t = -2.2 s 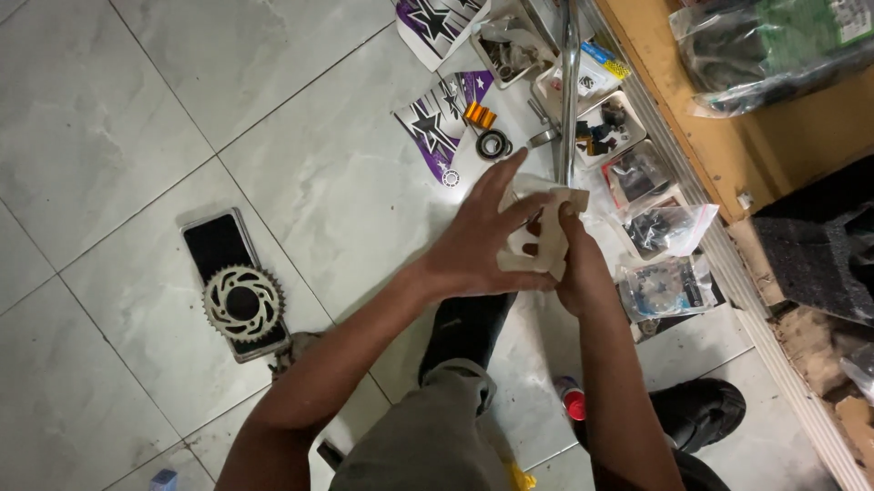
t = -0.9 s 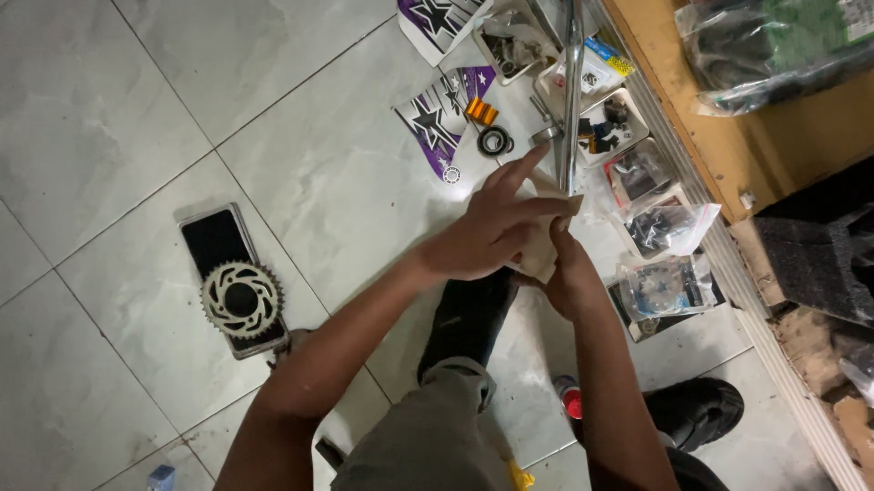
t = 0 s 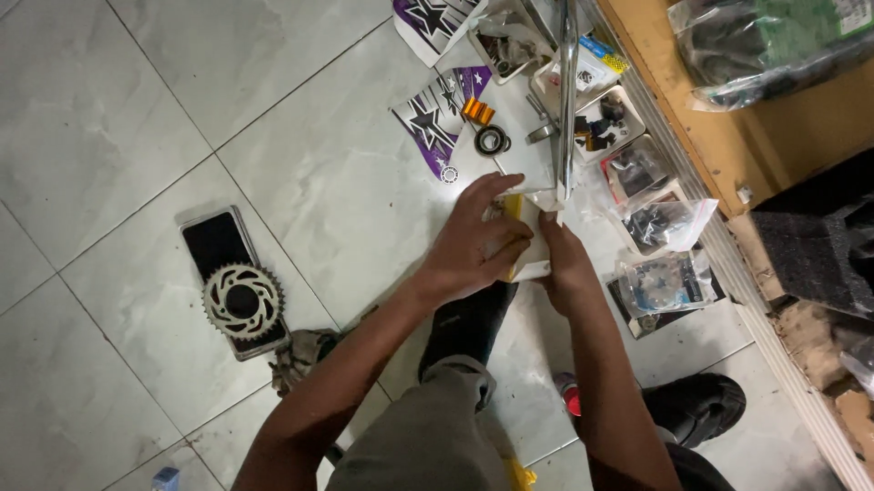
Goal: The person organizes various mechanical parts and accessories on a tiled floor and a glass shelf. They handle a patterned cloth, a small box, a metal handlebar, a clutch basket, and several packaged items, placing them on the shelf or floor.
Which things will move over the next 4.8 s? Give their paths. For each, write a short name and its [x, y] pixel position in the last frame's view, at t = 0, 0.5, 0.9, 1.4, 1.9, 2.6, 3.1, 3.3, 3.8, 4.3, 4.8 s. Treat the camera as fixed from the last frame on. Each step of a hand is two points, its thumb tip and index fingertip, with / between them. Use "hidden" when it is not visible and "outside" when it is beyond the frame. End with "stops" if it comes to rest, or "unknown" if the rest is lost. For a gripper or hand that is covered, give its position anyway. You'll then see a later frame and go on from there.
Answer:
small white and yellow cardboard box: [530, 235] [527, 240] [525, 245] [524, 233] [508, 241] [499, 243] [493, 247] [494, 244] [489, 246] [492, 244] [502, 238]
left hand: [529, 247]/[529, 228] [535, 311]/[539, 202] [524, 311]/[521, 171] [532, 263]/[506, 167] [485, 228]/[497, 214] [467, 237]/[482, 226] [460, 241]/[477, 225] [463, 240]/[477, 223] [461, 240]/[476, 224] [465, 237]/[479, 223] [504, 240]/[467, 192]
right hand: [554, 218]/[525, 227] [548, 223]/[532, 220] [536, 238]/[538, 210] [543, 230]/[551, 200] [538, 235]/[532, 205] [543, 226]/[534, 200] [545, 228]/[528, 204] [541, 231]/[526, 208] [528, 239]/[522, 205] [543, 231]/[532, 204] [529, 233]/[535, 204]

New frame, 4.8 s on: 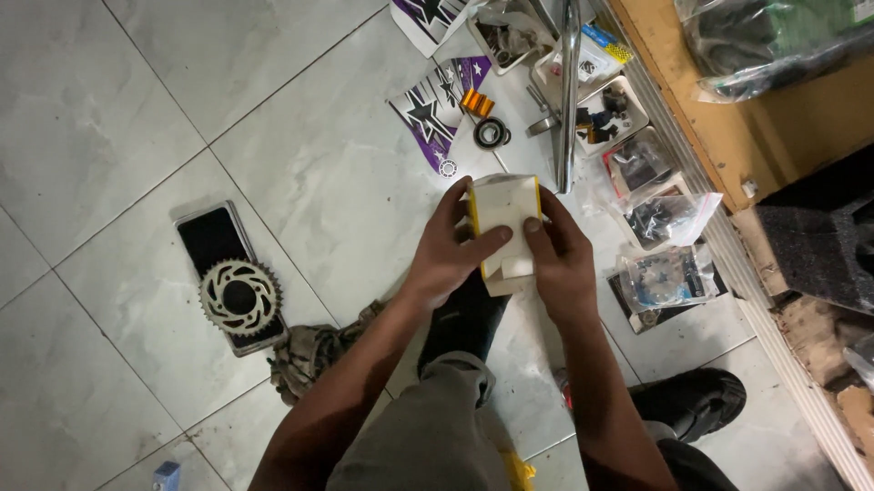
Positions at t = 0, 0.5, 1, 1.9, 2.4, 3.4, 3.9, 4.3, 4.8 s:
small white and yellow cardboard box: [504, 228] [493, 224] [500, 224] [507, 231] [507, 225] [508, 207] [504, 191] [531, 198] [567, 211]
left hand: [506, 230]/[468, 181] [516, 222]/[470, 179] [476, 199]/[489, 167] [500, 211]/[502, 182] [494, 216]/[498, 182] [500, 202]/[486, 161] [521, 219]/[452, 152] [531, 247]/[435, 160] [570, 227]/[578, 168]
right hand: [532, 223]/[538, 193] [529, 220]/[527, 187] [530, 217]/[529, 186] [511, 217]/[533, 184] [497, 220]/[537, 182] [523, 243]/[554, 188] [550, 259]/[571, 184] [521, 258]/[586, 182] [577, 239]/[600, 169]

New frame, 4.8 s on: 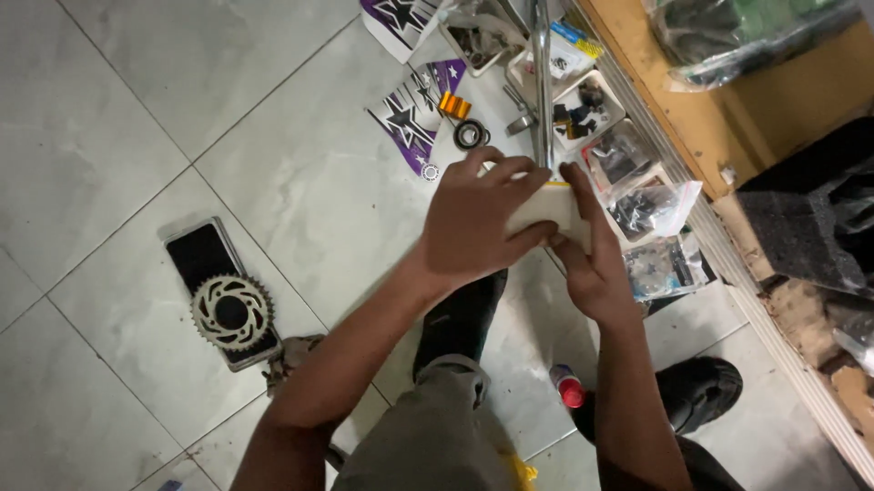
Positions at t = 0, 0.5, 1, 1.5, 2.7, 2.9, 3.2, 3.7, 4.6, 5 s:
small white and yellow cardboard box: [544, 213] [551, 219] [527, 234] [518, 229] [537, 176] [510, 197] [501, 199] [498, 202] [511, 204] [531, 218]
left hand: [547, 228]/[551, 171] [564, 236]/[565, 184] [560, 202]/[539, 192] [551, 215]/[543, 197] [481, 176]/[485, 136] [484, 222]/[504, 194] [488, 239]/[503, 203] [472, 230]/[482, 199] [474, 208]/[475, 172] [556, 288]/[550, 204]
right hand: [555, 239]/[573, 170] [564, 222]/[575, 156] [554, 229]/[571, 234] [547, 232]/[555, 226] [578, 206]/[565, 180] [561, 217]/[558, 182] [550, 226]/[558, 189] [542, 244]/[570, 210] [555, 231]/[561, 212] [572, 230]/[570, 202]

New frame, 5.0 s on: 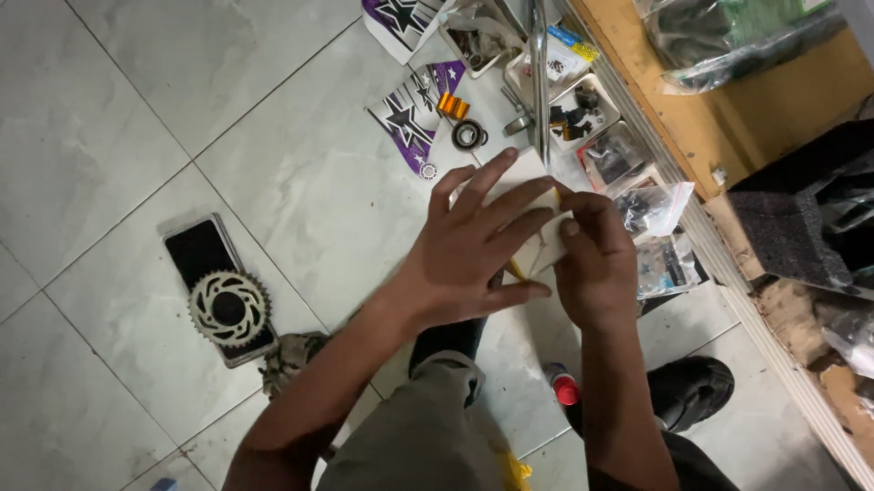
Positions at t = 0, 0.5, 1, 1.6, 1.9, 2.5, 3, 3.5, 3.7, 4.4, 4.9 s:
small white and yellow cardboard box: [526, 221] [540, 219] [539, 231] [544, 258] [545, 255] [538, 241] [532, 244] [529, 230] [525, 230] [523, 246] [512, 189]
left hand: [552, 290]/[545, 207] [545, 303]/[562, 252] [536, 292]/[550, 272] [544, 293]/[584, 268] [551, 283]/[560, 267] [543, 279]/[541, 288] [528, 288]/[531, 282] [510, 270]/[523, 267] [509, 265]/[521, 261] [530, 266]/[543, 229] [544, 244]/[452, 147]
right hand: [567, 232]/[564, 205] [594, 270]/[599, 256] [581, 286]/[584, 276] [594, 288]/[598, 288] [594, 282]/[596, 281] [593, 274]/[595, 274] [560, 256]/[554, 240] [553, 257]/[559, 210] [543, 273]/[550, 202] [549, 270]/[545, 210] [577, 227]/[564, 210]

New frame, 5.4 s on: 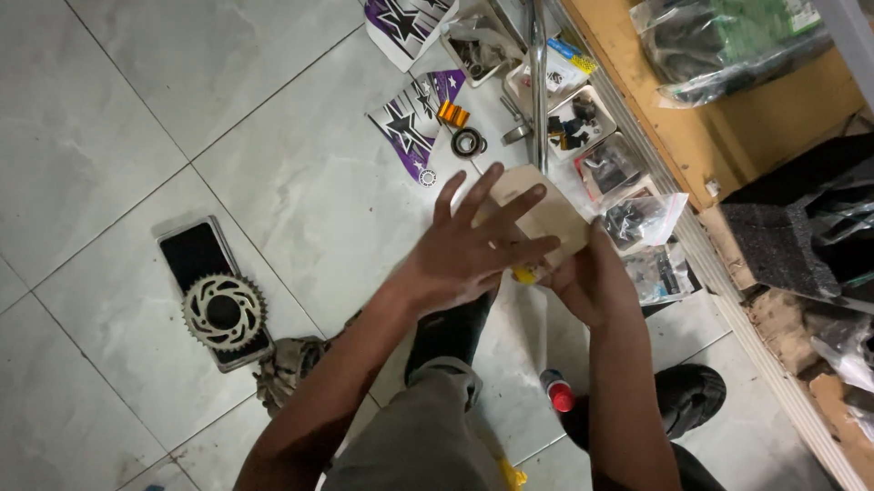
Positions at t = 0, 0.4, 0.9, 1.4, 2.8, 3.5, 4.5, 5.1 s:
small white and yellow cardboard box: [538, 222] [442, 234] [449, 233] [469, 234] [453, 227] [412, 197] [408, 198] [399, 213]
silver ball bearing: hidden [513, 221] [513, 221] [513, 221] [448, 212] [409, 192] [406, 195] [393, 199]
black sealed ball bearing: [466, 142] [466, 142] [466, 142] [466, 142] [466, 142] [464, 147] [403, 178] [397, 193]
small dark ball bearing: [482, 146] [482, 146] [482, 146] [482, 146] [482, 146] hidden [481, 144] [406, 200]
left hand: [506, 261]/[551, 231] [416, 227]/[441, 227] [437, 232]/[444, 222] [448, 225]/[450, 202] [447, 221]/[450, 198] [397, 197]/[406, 192] [390, 194]/[402, 182] [406, 223]/[406, 207]
right hand: [603, 229]/[552, 217] [453, 248]/[476, 231] [458, 243]/[463, 235] [488, 241]/[487, 246] [449, 224]/[449, 198] [456, 164]/[469, 126] [470, 162]/[480, 136] [401, 218]/[401, 188]

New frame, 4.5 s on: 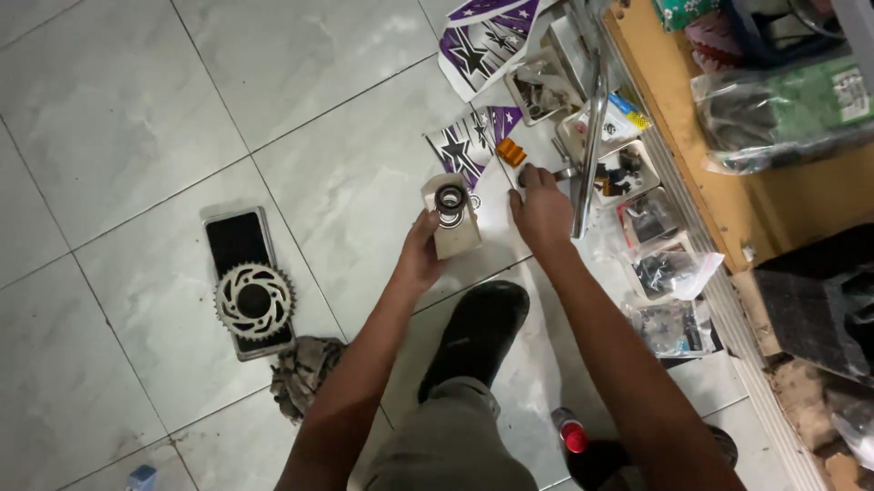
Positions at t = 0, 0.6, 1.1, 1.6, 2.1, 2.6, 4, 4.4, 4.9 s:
small white and yellow cardboard box: [452, 218] [440, 232] [427, 224] [433, 228] [445, 233] [447, 229] [431, 224] [442, 223] [456, 226]
silver ball bearing: [451, 215] [438, 218] [427, 220] [433, 222] [439, 224] [444, 226] [428, 222] [439, 219] hidden
black sealed ball bearing: [449, 199] [440, 213] [426, 206] [432, 211] [439, 210] [446, 209] [430, 204] [442, 204] [455, 208]
small dark ball bearing: [523, 177] [449, 220] [425, 212] hidden hidden hidden hidden hidden hidden
small silver ball bearing: [474, 202] [474, 202] [471, 203] [434, 211] [442, 206] [449, 200] [433, 197] [443, 195] [459, 200]
thick steel ball bearing: [564, 173] [564, 173] [564, 173] [564, 173] [564, 173] hidden [431, 244] [436, 248] [451, 254]
orange cylindrical spacers: [511, 151] [511, 151] [511, 151] [511, 151] [511, 151] [511, 151] [461, 187] [445, 239] [456, 244]
metal bolt: [560, 147] [560, 147] [560, 147] [560, 147] [560, 147] [560, 147] [560, 147] [560, 147] [521, 169]
left hand: [436, 212]/[448, 203] [447, 242]/[447, 226] [419, 216]/[422, 216] [446, 250]/[445, 229] [444, 237]/[447, 218] [433, 233]/[442, 216] [445, 234]/[440, 231] [445, 234]/[436, 223] [436, 218]/[452, 215]
right hand: [512, 193]/[525, 169] [445, 236]/[450, 208] [466, 213]/[472, 186] [434, 225]/[437, 199] [443, 215]/[449, 205] [559, 181]/[560, 169] [464, 199]/[477, 170] [487, 178]/[492, 160] [526, 176]/[534, 173]

